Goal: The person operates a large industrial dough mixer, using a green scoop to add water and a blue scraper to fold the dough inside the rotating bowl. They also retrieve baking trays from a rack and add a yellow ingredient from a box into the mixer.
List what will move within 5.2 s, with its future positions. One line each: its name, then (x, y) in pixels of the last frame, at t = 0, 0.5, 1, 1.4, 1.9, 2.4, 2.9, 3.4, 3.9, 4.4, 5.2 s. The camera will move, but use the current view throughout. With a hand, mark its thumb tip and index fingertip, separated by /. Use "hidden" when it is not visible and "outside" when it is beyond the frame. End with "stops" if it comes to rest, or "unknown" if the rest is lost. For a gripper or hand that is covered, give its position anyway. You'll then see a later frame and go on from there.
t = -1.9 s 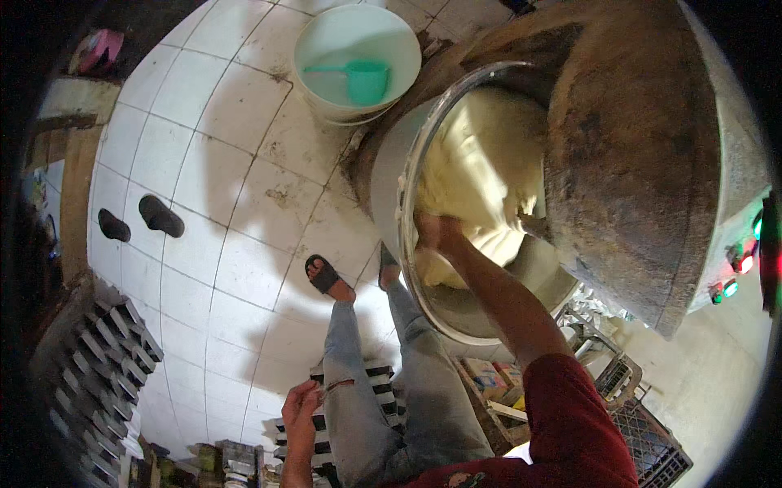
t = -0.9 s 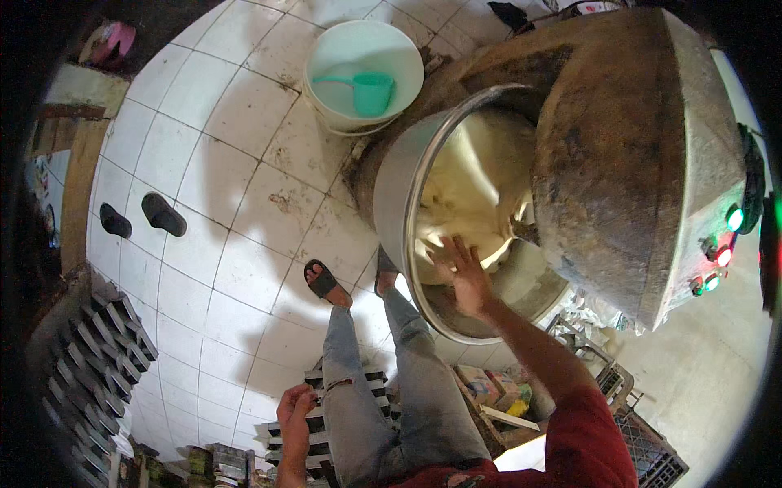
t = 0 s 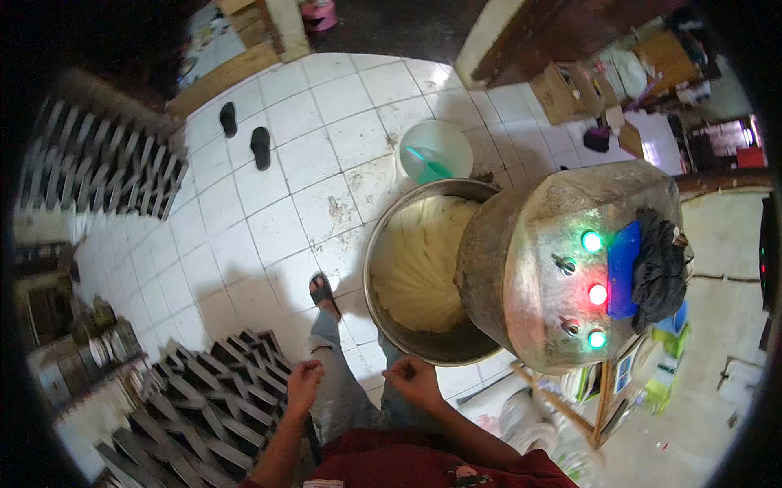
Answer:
cardboard margarine box with blue liner: hidden hidden hidden hidden (363, 465) (361, 463) (358, 457) (344, 450) (347, 455) (345, 455) (344, 447)
lump of yellow margarine: hidden hidden hidden hidden hidden hidden hidden hidden hidden (318, 432) (338, 462)
left hand: (318, 368)/(317, 363) (379, 454)/(375, 447) outside (435, 470)/(431, 468) (369, 473)/(363, 478) (358, 474)/(353, 474) (379, 452)/(378, 457) (375, 444)/(373, 447) (378, 449)/(378, 450) (376, 448)/(375, 450) (372, 445)/(369, 448)
right hand: (389, 374)/(394, 368) (430, 412)/(430, 409) (437, 477)/(433, 474) (401, 466)/(396, 466) (362, 466)/(359, 472) (360, 469)/(359, 469) (371, 452)/(364, 455) (325, 439)/(315, 443) (314, 425)/(309, 423) (319, 438)/(314, 434) (334, 467)/(331, 464)

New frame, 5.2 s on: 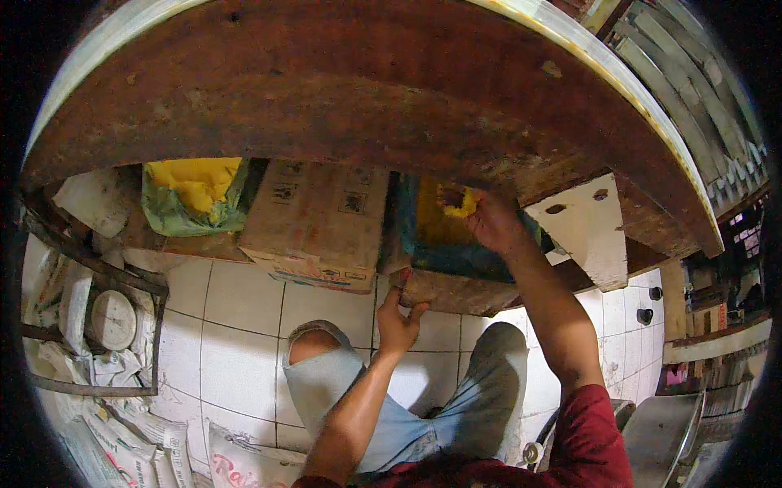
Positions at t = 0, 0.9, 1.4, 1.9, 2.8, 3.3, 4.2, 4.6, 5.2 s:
cardboard margarine box with blue liner: (457, 244) (450, 243) (453, 241) (455, 241) (438, 266) (449, 254) (456, 247) (453, 246) (443, 254)
lump of yellow margarine: (459, 205) hidden hidden (461, 207) (507, 305) (491, 255) (472, 205) (462, 201) (459, 223)
left hand: (425, 304)/(408, 287) (419, 303)/(404, 284) (418, 305)/(405, 288) (419, 302)/(404, 287) (412, 307)/(403, 298) (420, 310)/(406, 302) (425, 317)/(410, 305) (423, 313)/(407, 302) (416, 308)/(400, 296)
right hand: (468, 188)/(452, 185) (460, 214)/(458, 209) (467, 229)/(467, 230) (468, 190)/(456, 192) (546, 285)/(503, 271) (448, 207)/(452, 197) (472, 188)/(471, 185) (483, 183)/(469, 182) (484, 200)/(476, 193)

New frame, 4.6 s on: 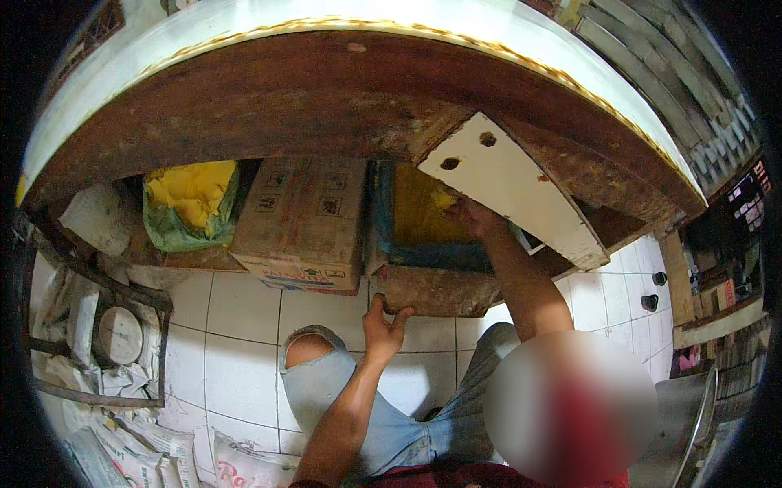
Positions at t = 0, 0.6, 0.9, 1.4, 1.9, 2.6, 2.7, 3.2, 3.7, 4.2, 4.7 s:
cardboard margarine box with blue liner: (435, 242) (427, 251) (432, 251) (432, 245) (437, 246) (436, 275) (452, 274) (413, 266) (409, 281) hidden hidden
lump of yellow margarine: (444, 199) (442, 221) (447, 219) (456, 216) (463, 213) (530, 328) (556, 340) (591, 391) (618, 402) (659, 384) (702, 413)
left hand: (411, 309)/(395, 298) (404, 305)/(388, 294) (410, 305)/(394, 293) (410, 305)/(394, 298) (411, 305)/(390, 290) (386, 332)/(384, 296) (423, 313)/(406, 271) (409, 304)/(395, 271) (412, 289)/(403, 266) (492, 331)/(481, 315) (560, 335)/(545, 322)
right hand: (461, 179)/(450, 181) (463, 195)/(456, 190) (448, 198)/(453, 189) (444, 221)/(444, 211) (476, 193)/(472, 184) (576, 321)/(526, 299) (591, 337)/(551, 312) (607, 389)/(595, 370) (626, 402)/(624, 388) (662, 379)/(658, 375) (702, 403)/(700, 406)

